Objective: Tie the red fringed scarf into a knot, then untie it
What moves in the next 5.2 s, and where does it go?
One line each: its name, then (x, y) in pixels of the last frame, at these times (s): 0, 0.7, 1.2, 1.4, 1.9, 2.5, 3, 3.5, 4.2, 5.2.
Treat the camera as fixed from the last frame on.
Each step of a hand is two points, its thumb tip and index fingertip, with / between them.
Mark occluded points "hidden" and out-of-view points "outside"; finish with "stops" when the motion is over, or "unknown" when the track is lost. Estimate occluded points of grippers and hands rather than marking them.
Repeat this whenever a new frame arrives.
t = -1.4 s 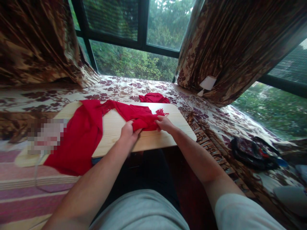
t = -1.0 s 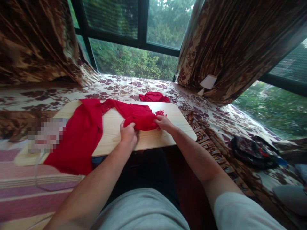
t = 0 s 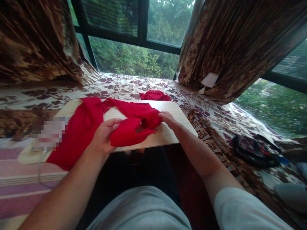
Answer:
red fringed scarf: (140, 119) (144, 121) (144, 124) stops
left hand: (123, 122)/(129, 119) (139, 130)/(136, 125) (143, 133)/(142, 128) (144, 125)/(141, 126) (142, 126)/(140, 126) (142, 126)/(140, 126) (141, 126)/(140, 125) (149, 141)/(145, 134) (146, 142)/(144, 139) (141, 143)/(132, 143)
right hand: (157, 116)/(158, 118) (151, 124)/(151, 123) (151, 120)/(154, 124) (157, 105)/(158, 112) (148, 112)/(152, 112) (158, 107)/(162, 102) (162, 105)/(159, 103) (158, 118)/(151, 113) (154, 119)/(153, 123) (153, 117)/(153, 120)

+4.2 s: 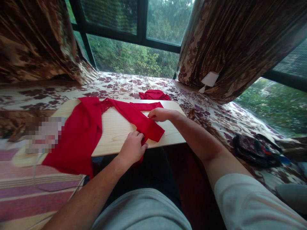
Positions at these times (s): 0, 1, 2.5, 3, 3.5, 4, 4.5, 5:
left hand: (146, 143)/(144, 140) (140, 144)/(132, 144) (90, 164)/(76, 172) (134, 138)/(133, 135) (139, 133)/(141, 132) (140, 137)/(141, 141) (139, 141)/(139, 142) (139, 125)/(143, 120)
right hand: (154, 119)/(152, 123) (153, 117)/(153, 119) (152, 119)/(151, 121) (152, 119)/(153, 120) (155, 117)/(156, 118) (153, 118)/(154, 117) (158, 114)/(159, 110) (155, 113)/(154, 115)

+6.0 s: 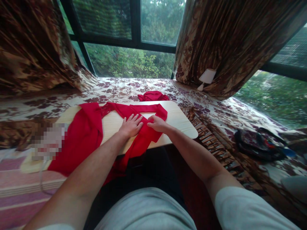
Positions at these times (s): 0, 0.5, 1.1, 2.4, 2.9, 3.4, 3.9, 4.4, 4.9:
red fringed scarf: (146, 130) (143, 132) (142, 132) (142, 132) (145, 129) (149, 126) (145, 122) (145, 122) (150, 123)
left hand: (142, 123)/(142, 116) (141, 123)/(141, 116) (139, 122)/(139, 116) (120, 185)/(126, 182) (117, 220)/(116, 219) (151, 109)/(155, 111) (140, 116)/(142, 116) (140, 117)/(141, 119) (141, 118)/(143, 124)
right hand: (148, 124)/(149, 120) (143, 129)/(144, 119) (142, 130)/(143, 120) unknown

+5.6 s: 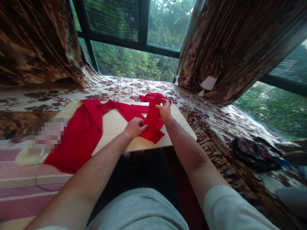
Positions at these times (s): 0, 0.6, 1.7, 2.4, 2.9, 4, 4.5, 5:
red fringed scarf: (151, 123) (153, 122) (152, 123) (151, 123) (151, 122) (155, 118) stops
left hand: (147, 125)/(142, 127) (148, 126)/(143, 127) (148, 126)/(143, 127) (148, 126)/(143, 127) (147, 125)/(143, 126) (156, 127)/(151, 117) (154, 121)/(150, 111) (149, 116)/(148, 109)
right hand: (156, 106)/(161, 97) (158, 108)/(157, 101) (156, 110)/(156, 106) (154, 116)/(151, 110) (156, 115)/(154, 109) (155, 119)/(157, 118) (156, 118)/(157, 117) (160, 118)/(158, 118)

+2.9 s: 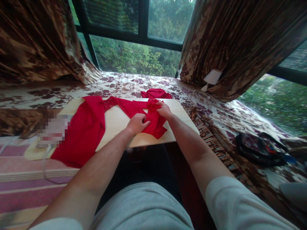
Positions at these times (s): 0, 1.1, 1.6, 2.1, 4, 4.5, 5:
red fringed scarf: (153, 118) (157, 114) (156, 113) (157, 114) (155, 116) (152, 117) (154, 119)
left hand: (149, 121)/(145, 122) (158, 123)/(153, 112) (157, 116)/(152, 107) (151, 112)/(150, 105) (154, 109)/(154, 112) (151, 108)/(153, 109) (156, 110)/(155, 110)
right hand: (158, 111)/(156, 105) (157, 115)/(159, 114) (158, 113)/(159, 113) (162, 114)/(160, 114) (158, 116)/(155, 116) (156, 124)/(156, 123) (159, 123)/(159, 124)

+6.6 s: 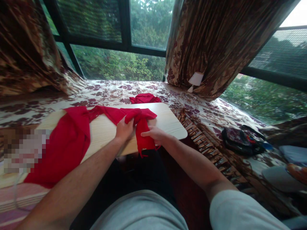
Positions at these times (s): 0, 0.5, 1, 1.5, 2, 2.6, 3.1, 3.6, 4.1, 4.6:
red fringed scarf: (141, 121) (142, 131) (147, 128) (147, 128) (147, 129) (145, 129) (145, 130) (146, 131) (142, 132) (142, 132)
left hand: (132, 117)/(133, 118) (138, 136)/(143, 124) (145, 131)/(146, 123) (146, 135)/(145, 124) (145, 134)/(144, 124) (141, 130)/(143, 124) (142, 131)/(144, 124) (142, 132)/(143, 124) (110, 122)/(114, 120) (117, 125)/(118, 125)
right hand: (140, 136)/(140, 133) (134, 161)/(136, 163) (151, 120)/(155, 125) (154, 118)/(158, 116) (154, 119)/(156, 116) (161, 119)/(159, 117) (152, 120)/(152, 117) (154, 117)/(154, 115) (166, 112)/(161, 115) (167, 112)/(161, 115)

